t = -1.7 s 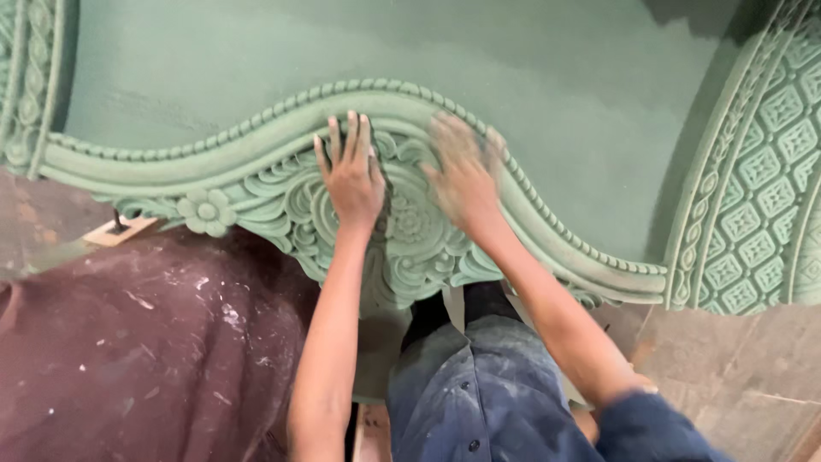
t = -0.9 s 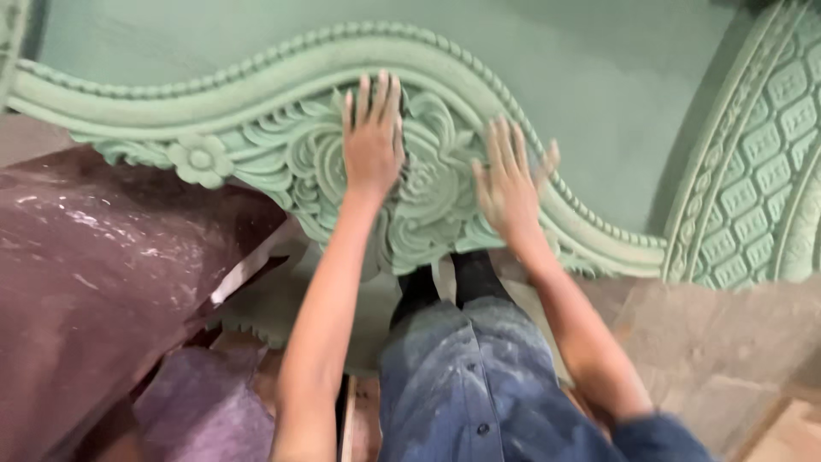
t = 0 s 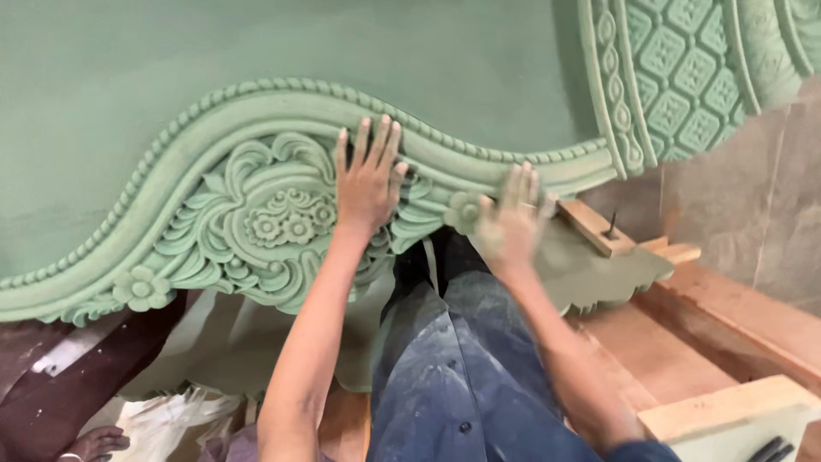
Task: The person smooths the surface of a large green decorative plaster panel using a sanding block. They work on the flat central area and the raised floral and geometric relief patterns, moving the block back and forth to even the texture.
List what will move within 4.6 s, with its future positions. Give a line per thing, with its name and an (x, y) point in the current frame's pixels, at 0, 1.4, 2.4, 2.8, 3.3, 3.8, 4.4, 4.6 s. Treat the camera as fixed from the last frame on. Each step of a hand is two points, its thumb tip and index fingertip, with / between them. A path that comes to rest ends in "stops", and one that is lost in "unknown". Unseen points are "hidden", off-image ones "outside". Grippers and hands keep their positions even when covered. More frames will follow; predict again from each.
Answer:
dark gray sanding pad: (382, 157) (470, 175) hidden hidden (513, 176) (506, 167) (257, 44) (229, 39)
left hand: (403, 165)/(395, 126) (461, 176)/(463, 141) (415, 214)/(405, 173) (402, 225)/(393, 192) (403, 220)/(390, 188) (215, 189)/(172, 191) (198, 145)/(143, 136) (166, 103)/(111, 116)
right hand: (470, 196)/(497, 160) (473, 228)/(468, 183) (503, 199)/(498, 149) (502, 197)/(498, 160) (502, 195)/(491, 164) (505, 171)/(493, 142) (280, 51)/(236, 29) (255, 54)/(220, 33)

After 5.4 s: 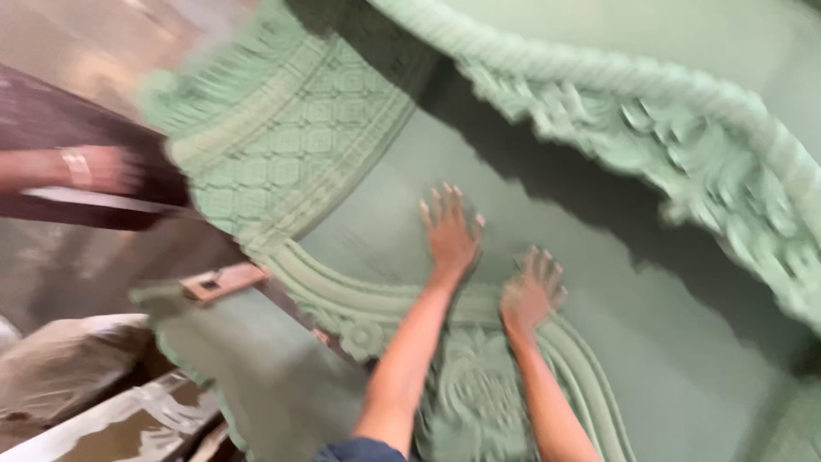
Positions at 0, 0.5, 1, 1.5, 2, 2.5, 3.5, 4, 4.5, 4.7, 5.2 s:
dark gray sanding pad: (536, 267) (505, 226) (496, 233) (496, 215) (498, 204) (549, 239) (588, 248) (609, 253) (442, 219) (384, 207) (374, 226)
left hand: (482, 225)/(456, 194) (475, 259)/(457, 230) (467, 261)/(451, 233) (465, 259)/(449, 234) (464, 250)/(448, 222) (462, 252)/(446, 226) (459, 261)/(441, 234) (386, 259)/(379, 224) (382, 249)/(372, 219) (372, 248)/(360, 217) (316, 264)/(304, 239)
right hand: (520, 284)/(536, 255) (487, 237)/(498, 211) (484, 233)/(490, 216) (484, 219)/(493, 203) (484, 216)/(487, 198) (531, 256)/(550, 234) (475, 196)/(488, 176) (578, 243)/(595, 218) (372, 142)/(375, 125) (373, 201)/(371, 174) (361, 242)/(351, 217)

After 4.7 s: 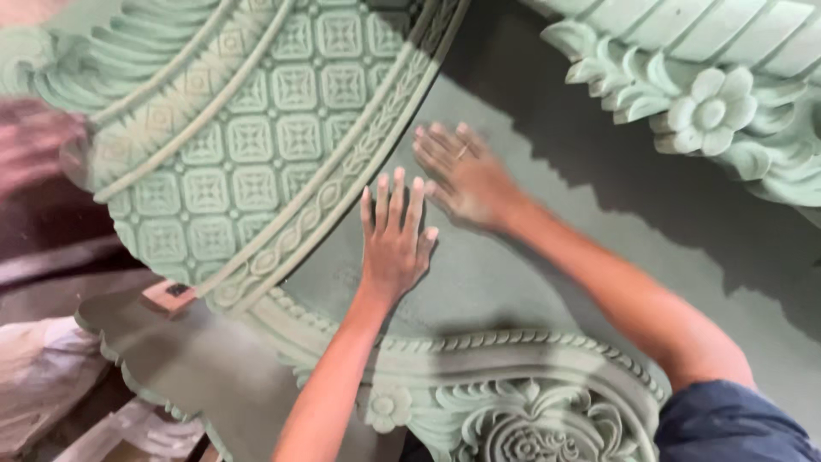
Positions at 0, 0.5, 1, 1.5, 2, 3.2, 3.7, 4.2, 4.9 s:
dark gray sanding pad: (443, 151) (436, 190) (445, 166) (367, 299) (342, 308) (419, 306) (444, 158) (431, 201) (551, 180)
left hand: (433, 222)/(416, 177) (363, 264)/(335, 216) (287, 305)/(278, 260) (284, 319)/(284, 267) (267, 311)/(266, 260) (285, 297)/(274, 250) (266, 299)/(262, 250) (264, 283)/(264, 241) (269, 267)/(260, 228)
right hand: (426, 142)/(424, 96) (414, 212)/(399, 172) (415, 206)/(419, 164) (346, 322)/(332, 285) (343, 342)/(324, 301) (425, 343)/(406, 309) (416, 207)/(416, 171) (428, 243)/(420, 216) (535, 217)/(537, 189)

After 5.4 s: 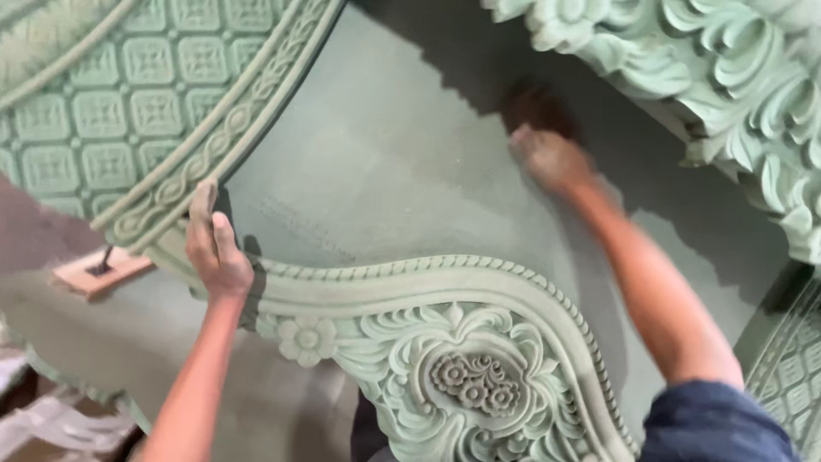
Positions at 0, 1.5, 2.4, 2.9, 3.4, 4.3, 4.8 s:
dark gray sanding pad: (529, 113) (768, 195) (772, 196) (777, 201) (804, 189) (759, 389) (698, 435)
left hand: (220, 213)/(210, 184) (749, 208)/(771, 176) (763, 219)/(782, 186) (769, 223)/(788, 191) (786, 215)/(813, 183) (718, 428)/(740, 420) outside/(687, 451)
right hand: (491, 160)/(494, 121) (771, 220)/(784, 202) (769, 334)/(799, 339) (793, 320)/(817, 324) (790, 349)/(819, 358) outside outside

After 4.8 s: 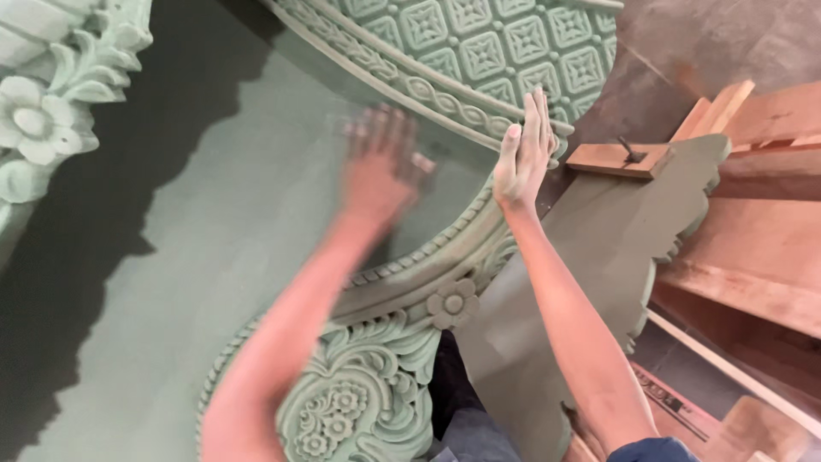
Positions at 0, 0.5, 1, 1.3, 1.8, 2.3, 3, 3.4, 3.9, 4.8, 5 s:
dark gray sanding pad: (377, 132) (391, 230) (282, 271) (356, 192) (394, 169) (189, 433) outside outside (126, 451) (32, 423) (22, 419)
left hand: (429, 171)/(416, 123) (433, 277)/(436, 230) (331, 317)/(340, 269) (376, 254)/(390, 215) (401, 223)/(416, 184) (246, 428)/(210, 398) (191, 437)/(145, 444) outside outside outside outside
right hand: (514, 127)/(526, 96) (512, 133)/(514, 107) (500, 128)/(496, 109) (462, 162)/(469, 132) (454, 175)/(457, 146) (434, 163)/(436, 146) (393, 159)/(400, 137) (351, 180)/(366, 151) outside/(141, 458) (56, 449)/(32, 431) (60, 437)/(40, 423)

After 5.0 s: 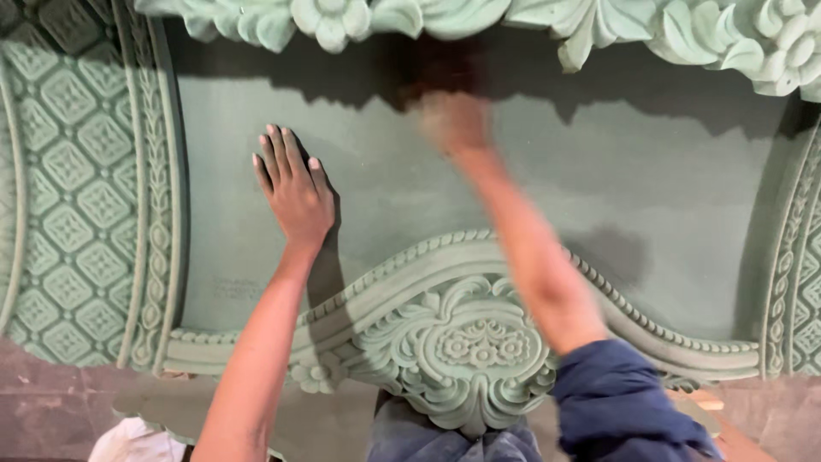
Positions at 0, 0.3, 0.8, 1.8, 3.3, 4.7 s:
dark gray sanding pad: (443, 72) (511, 60) (460, 131) (479, 204) outside outside
left hand: (310, 160)/(281, 130) (320, 157)/(288, 128) (335, 157)/(307, 124) (391, 168)/(372, 130) (728, 296)/(755, 258) (731, 272)/(748, 234)
right hand: (416, 114)/(428, 85) (432, 82)/(449, 56) (431, 172)/(443, 139) (463, 233)/(478, 196) outside (808, 223)/outside

